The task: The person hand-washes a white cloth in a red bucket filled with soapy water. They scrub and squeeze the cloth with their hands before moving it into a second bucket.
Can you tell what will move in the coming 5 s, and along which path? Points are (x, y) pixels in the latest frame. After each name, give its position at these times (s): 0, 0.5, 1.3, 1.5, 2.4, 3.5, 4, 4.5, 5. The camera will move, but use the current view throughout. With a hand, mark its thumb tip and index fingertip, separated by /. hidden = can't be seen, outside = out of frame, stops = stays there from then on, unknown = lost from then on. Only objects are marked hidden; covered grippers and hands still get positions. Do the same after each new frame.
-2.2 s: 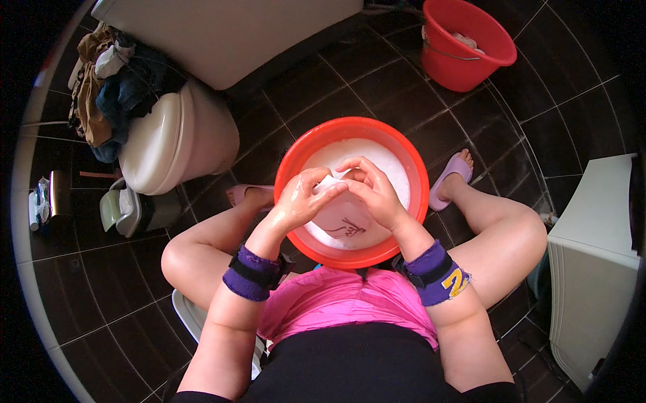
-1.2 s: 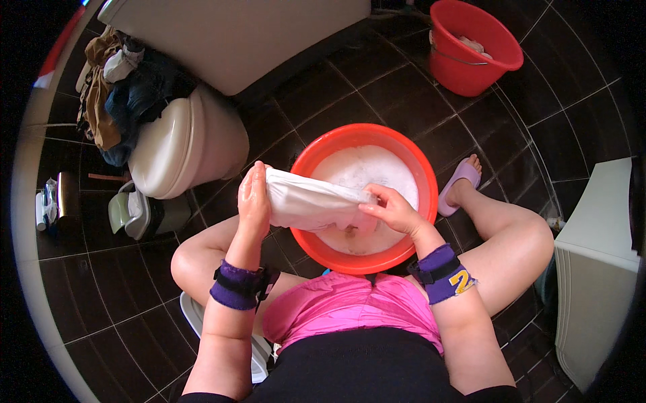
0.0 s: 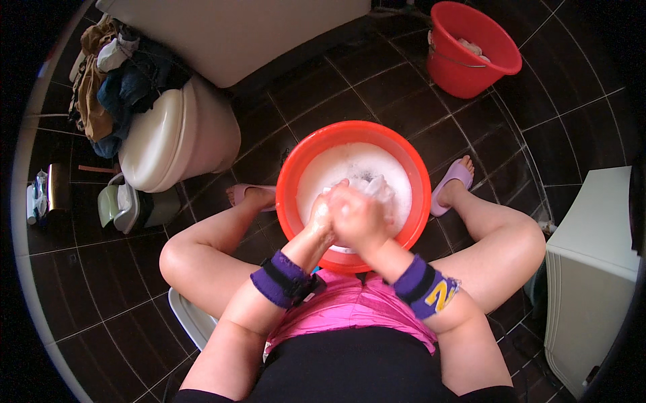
white cloth with dark print: (369, 195) (349, 192) (350, 210) (348, 212) (352, 224) (348, 194) (367, 209) (356, 189) (329, 214)
left hand: (331, 182)/(348, 184) (314, 168)/(317, 171) (331, 191)/(330, 196) (325, 191)/(321, 194) (349, 183)/(362, 188) (326, 187)/(338, 192) (345, 212)/(359, 190) (320, 171)/(333, 176) (319, 190)/(335, 186)
right hand: (333, 192)/(336, 197) (357, 159)/(369, 170) (361, 176)/(358, 167) (365, 189)/(363, 183) (345, 190)/(348, 194) (345, 190)/(348, 180) (384, 207)/(361, 191) (361, 175)/(361, 165) (310, 206)/(321, 204)

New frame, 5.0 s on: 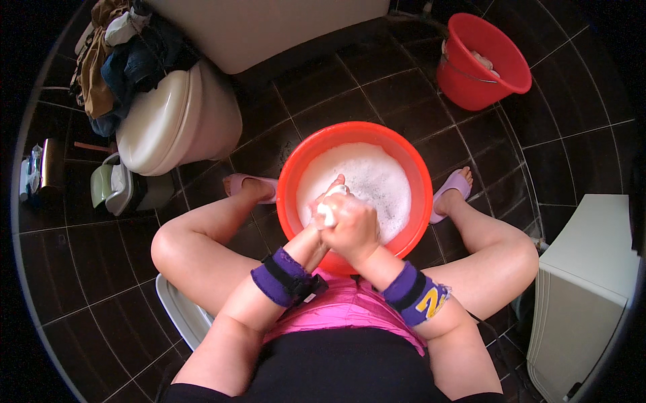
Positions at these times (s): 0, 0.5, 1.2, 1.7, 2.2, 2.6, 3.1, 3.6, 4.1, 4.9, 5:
white cloth with dark print: (335, 214) (359, 209) (362, 197) (361, 197) (356, 199) (347, 212) (342, 217) (353, 215) (345, 200) (346, 218) (351, 214)
left hand: (326, 189)/(344, 186) (340, 181)/(355, 185) (341, 192)/(342, 196) (342, 203)/(335, 197) (331, 191)/(339, 196) (325, 179)/(344, 192) (342, 189)/(354, 192) (339, 184)/(354, 189) (320, 178)/(329, 185) (339, 187)/(353, 191) (344, 186)/(355, 191)
right hand: (317, 204)/(328, 203) (361, 169)/(366, 178) (381, 181)/(378, 177) (382, 173)/(380, 172) (377, 169)/(376, 172) (331, 205)/(339, 199) (334, 199)/(340, 197) (353, 176)/(359, 184) (373, 186)/(373, 189) (330, 194)/(340, 201) (338, 183)/(351, 191)

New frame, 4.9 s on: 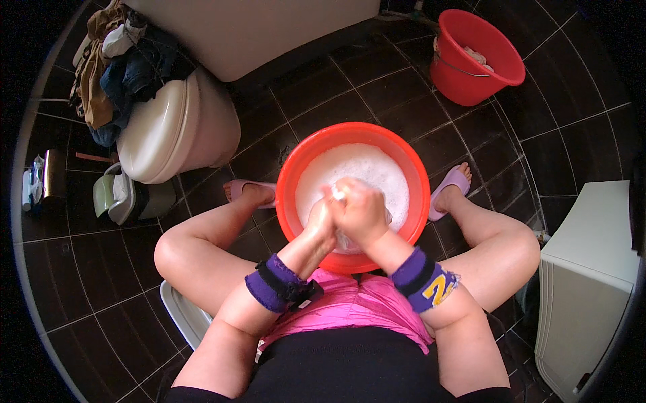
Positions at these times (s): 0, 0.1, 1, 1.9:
left hand: (335, 186)/(349, 190) (340, 185)/(351, 189) (329, 184)/(325, 183) (345, 173)/(359, 178)
right hand: (325, 193)/(336, 199) (333, 181)/(347, 190) (348, 188)/(353, 184) (342, 175)/(352, 177)

